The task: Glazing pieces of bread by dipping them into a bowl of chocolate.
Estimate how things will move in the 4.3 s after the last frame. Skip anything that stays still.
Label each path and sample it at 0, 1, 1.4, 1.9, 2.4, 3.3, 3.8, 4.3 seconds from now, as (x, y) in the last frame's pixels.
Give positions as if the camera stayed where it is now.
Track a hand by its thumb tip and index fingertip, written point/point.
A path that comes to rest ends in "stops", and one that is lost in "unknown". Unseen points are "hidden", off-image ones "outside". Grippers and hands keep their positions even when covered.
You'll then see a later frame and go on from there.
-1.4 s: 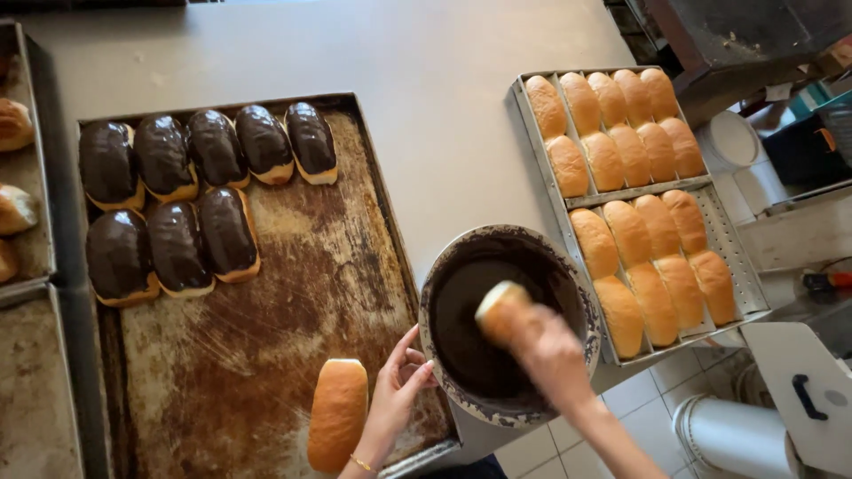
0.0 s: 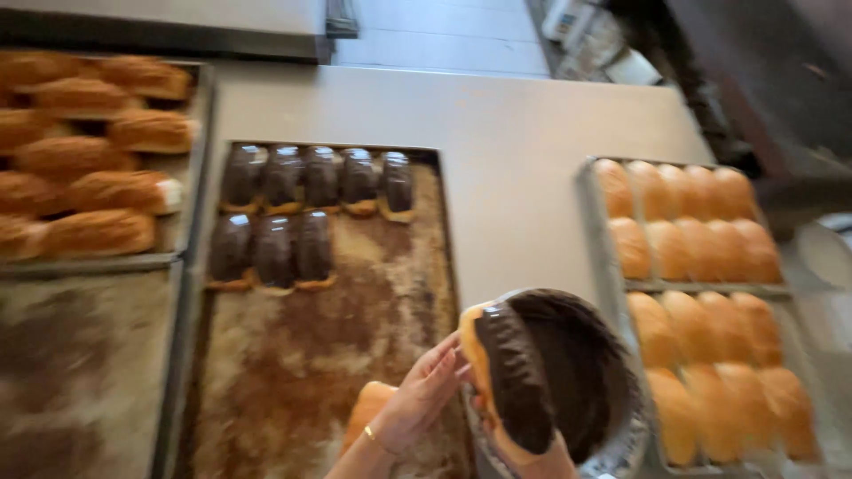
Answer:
oblong bread roll: (509, 379) (387, 269) (381, 253) (472, 181) stops
oblong bread roll: (369, 418) (369, 418) (369, 418) (413, 432) (533, 476) (594, 355) (582, 346) (568, 342)
left hand: (452, 355)/(480, 331) (377, 317)/(389, 302) (374, 328)/(362, 313) (416, 424)/(413, 409) (499, 448)/(491, 384) (433, 354)/(433, 327) (444, 344)/(448, 320) (471, 357)/(480, 337)
right hand: (506, 399)/(490, 371) (411, 320)/(432, 298) (386, 301)/(420, 288) (426, 390)/(451, 349) (552, 451)/(509, 422) (568, 377)/(600, 339) (559, 364)/(591, 324) (556, 361)/(576, 324)

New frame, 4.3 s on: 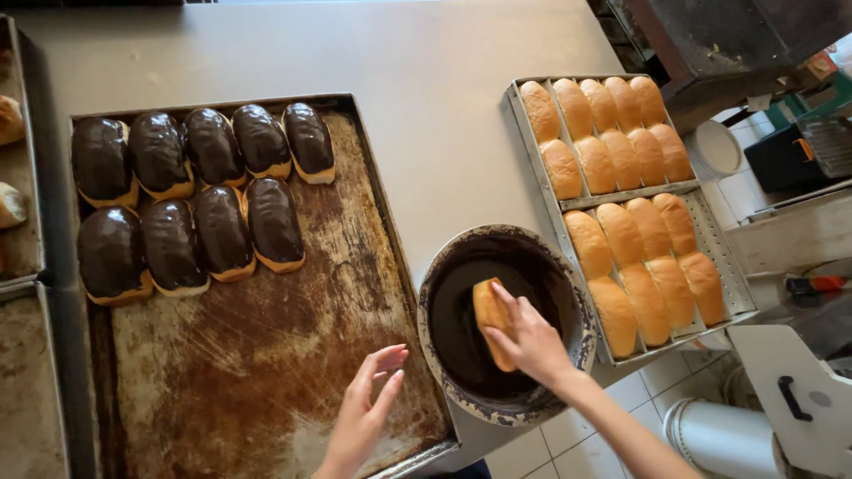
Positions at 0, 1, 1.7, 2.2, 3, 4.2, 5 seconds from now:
oblong bread roll: (497, 323) (541, 335) (583, 360) (547, 336) (516, 319) (529, 317) (486, 356)
left hand: (404, 378)/(406, 347) (394, 379)/(395, 350) (393, 378)/(396, 352) (411, 378)/(414, 353) (438, 376)/(427, 335) (450, 381)/(435, 339) (415, 383)/(429, 332)
right hand: (489, 328)/(496, 283) (541, 334)/(532, 301) (579, 337)/(564, 357) (540, 339)/(540, 297) (518, 324)/(521, 289) (515, 330)/(521, 298) (493, 397)/(472, 366)

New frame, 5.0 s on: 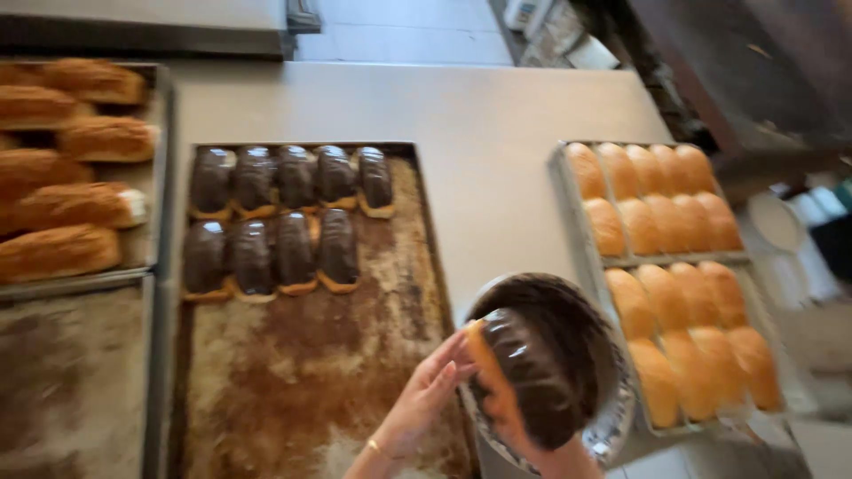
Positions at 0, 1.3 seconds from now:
oblong bread roll: (523, 378) (405, 247)
left hand: (455, 365)/(476, 332) (377, 322)/(362, 307)
right hand: (522, 428)/(508, 394) (401, 290)/(428, 268)

